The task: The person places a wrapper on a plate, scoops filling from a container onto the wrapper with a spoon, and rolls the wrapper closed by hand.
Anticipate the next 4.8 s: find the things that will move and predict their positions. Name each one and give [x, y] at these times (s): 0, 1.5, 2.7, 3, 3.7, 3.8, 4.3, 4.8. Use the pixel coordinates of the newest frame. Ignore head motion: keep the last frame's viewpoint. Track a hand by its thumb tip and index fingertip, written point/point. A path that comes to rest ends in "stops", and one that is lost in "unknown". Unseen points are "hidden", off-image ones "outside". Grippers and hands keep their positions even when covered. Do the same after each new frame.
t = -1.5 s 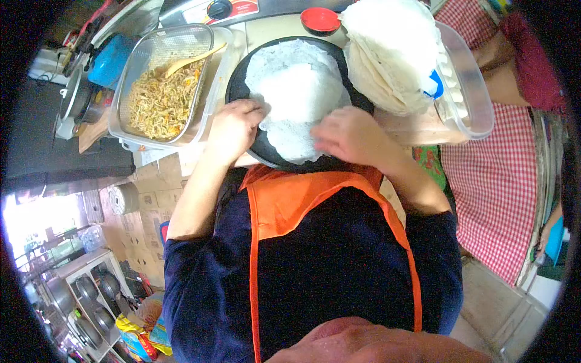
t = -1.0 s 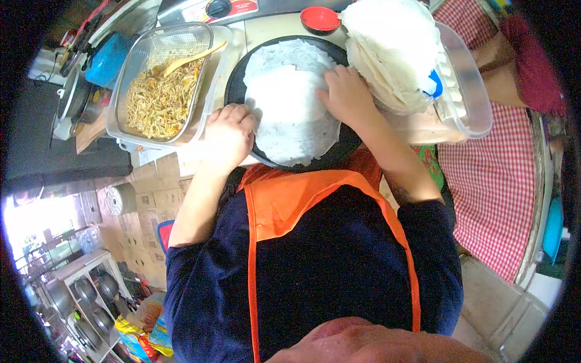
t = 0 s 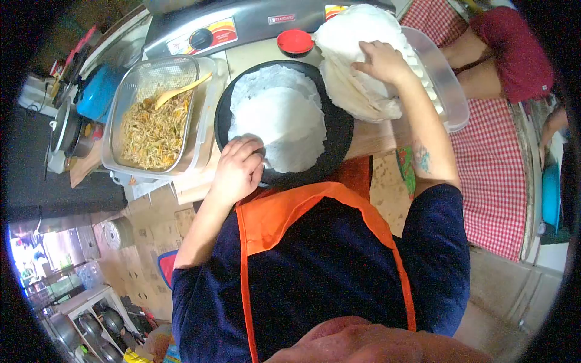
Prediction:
stack of white wrappers: [361, 62] [372, 54] [402, 85] [402, 82] [384, 80] stops
black stove knob: hidden hidden [369, 17] [369, 17] [357, 17] [354, 15] stops
left hand: [260, 165]/[260, 159] [263, 170]/[267, 154] [365, 142]/[370, 139] [365, 137]/[371, 133] [312, 144]/[325, 120] [274, 152]/[276, 132] [251, 188]/[249, 168] [252, 186]/[249, 163]
right hand: [354, 63]/[363, 44] [407, 26]/[408, 11] [433, 102]/[441, 96] [442, 127]/[445, 123] [363, 23]/[371, 21] [358, 21]/[366, 21] [349, 19]/[353, 20] [351, 16]/[354, 18]

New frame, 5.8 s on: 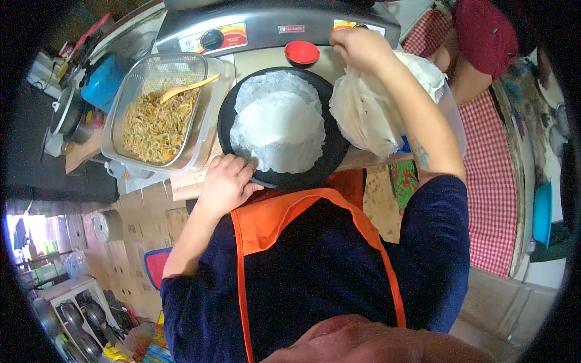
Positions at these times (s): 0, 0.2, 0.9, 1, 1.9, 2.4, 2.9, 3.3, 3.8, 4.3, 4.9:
yellow slotted spoon: [182, 89] [182, 89] [182, 89] [182, 89] [182, 89] [167, 85] [166, 94] [166, 82] [172, 82] [175, 76] [185, 74]
left hand: [258, 188]/[252, 164] [259, 191]/[255, 170] [262, 152]/[259, 122] [262, 148]/[260, 121] [242, 138]/[238, 125] [180, 158]/[175, 157] [179, 156]/[177, 155] [179, 157]/[177, 157] [179, 157]/[176, 157] [179, 155]/[176, 159] [184, 161]/[179, 166]
right hand: [337, 47]/[338, 45] [320, 102]/[321, 95] [306, 94]/[304, 93] [304, 91]/[304, 92] [230, 64]/[226, 58] [186, 75]/[187, 72] [183, 88]/[184, 87] [185, 82]/[185, 79] [193, 80]/[196, 74] [194, 67]/[195, 66] [198, 63]/[196, 59]

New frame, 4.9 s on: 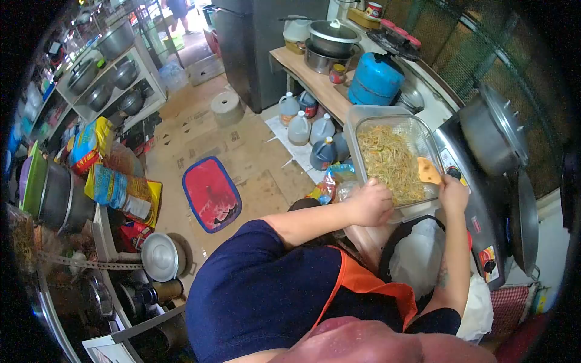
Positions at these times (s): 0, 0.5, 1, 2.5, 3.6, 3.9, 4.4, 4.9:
yellow slotted spoon: [431, 173] [426, 180] [427, 180] [450, 261] [467, 231] [437, 192] [429, 178] [431, 179]
left hand: [388, 213]/[383, 210] [389, 212]/[387, 210] [391, 211]/[390, 208] [401, 266]/[410, 258] [398, 266]/[409, 256] [397, 228]/[401, 216] [389, 224]/[384, 216] [389, 224]/[383, 216]
right hand: [445, 184]/[446, 179] [434, 186]/[434, 183] [431, 187]/[431, 184] [463, 268]/[463, 269] [481, 243]/[481, 243] [455, 196]/[452, 195] [444, 182]/[443, 182] [445, 186]/[444, 183]

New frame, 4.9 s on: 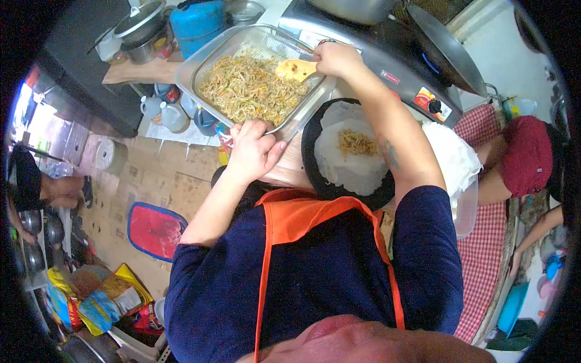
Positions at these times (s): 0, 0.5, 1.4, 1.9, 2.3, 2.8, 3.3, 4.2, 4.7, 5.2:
yellow slotted spoon: [301, 69] [300, 71] [315, 71] [382, 107] [389, 129] [387, 131] [308, 73] [312, 78] stops
left hand: [283, 146]/[272, 144] [284, 146]/[272, 144] [284, 147]/[273, 144] [285, 149]/[279, 139] [330, 156]/[325, 149] [330, 139]/[325, 131] [328, 136]/[321, 133] [332, 131]/[332, 105] [331, 141]/[332, 115] [329, 141]/[337, 117]
right hand: [321, 65]/[319, 62] [320, 65]/[317, 61] [324, 70]/[321, 71] [404, 109]/[401, 105] [413, 138]/[409, 136] [413, 138]/[409, 136] [329, 77]/[324, 73] [382, 154]/[391, 139] [378, 152]/[383, 151] [379, 159]/[391, 147]

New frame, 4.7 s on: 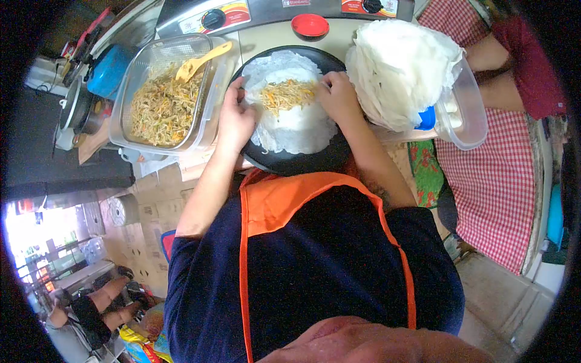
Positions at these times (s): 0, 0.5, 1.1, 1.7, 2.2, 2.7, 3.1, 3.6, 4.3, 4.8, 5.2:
thin white spring roll wrapper: [289, 101] [287, 103] [291, 103] [288, 103] [288, 102] [286, 102] [287, 102] [287, 101] [276, 85] stops
left hand: [253, 106]/[241, 80] [249, 108]/[242, 80] [253, 98]/[247, 72] [261, 103]/[251, 87] [279, 105]/[277, 78] [269, 108]/[274, 98] [266, 113]/[274, 96] [264, 127]/[279, 97] [260, 82]/[269, 80] [271, 77]/[260, 65] [280, 110]/[274, 93]
right hand: [317, 87]/[324, 83] [322, 94]/[331, 73] [317, 87]/[323, 80] [315, 91]/[327, 78] [294, 96]/[293, 80] [297, 95]/[286, 88] [297, 98]/[298, 90] [315, 107]/[294, 94] [287, 77]/[289, 75] [274, 80]/[279, 69] [273, 92]/[281, 82]

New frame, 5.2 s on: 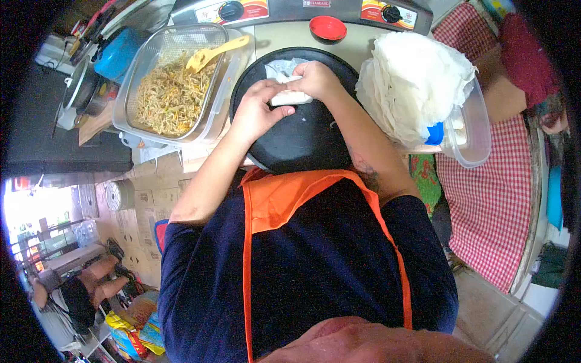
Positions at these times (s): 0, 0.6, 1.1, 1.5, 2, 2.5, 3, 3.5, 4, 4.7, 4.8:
left hand: [291, 110]/[287, 93] [289, 106]/[294, 85] [289, 104]/[297, 84] [291, 102]/[295, 89] [287, 98]/[285, 85] [281, 102]/[276, 94] [275, 93]/[277, 86] [285, 97]/[293, 90] [287, 91]/[286, 90] [281, 91]/[278, 85] [281, 90]/[280, 86]
right hand: [285, 91]/[294, 82] [309, 89]/[303, 80] [308, 84]/[310, 81] [310, 82]/[306, 75] [300, 92]/[298, 87] [296, 95]/[287, 80] [305, 94]/[300, 83] [309, 82]/[316, 82] [291, 99]/[296, 91] stops

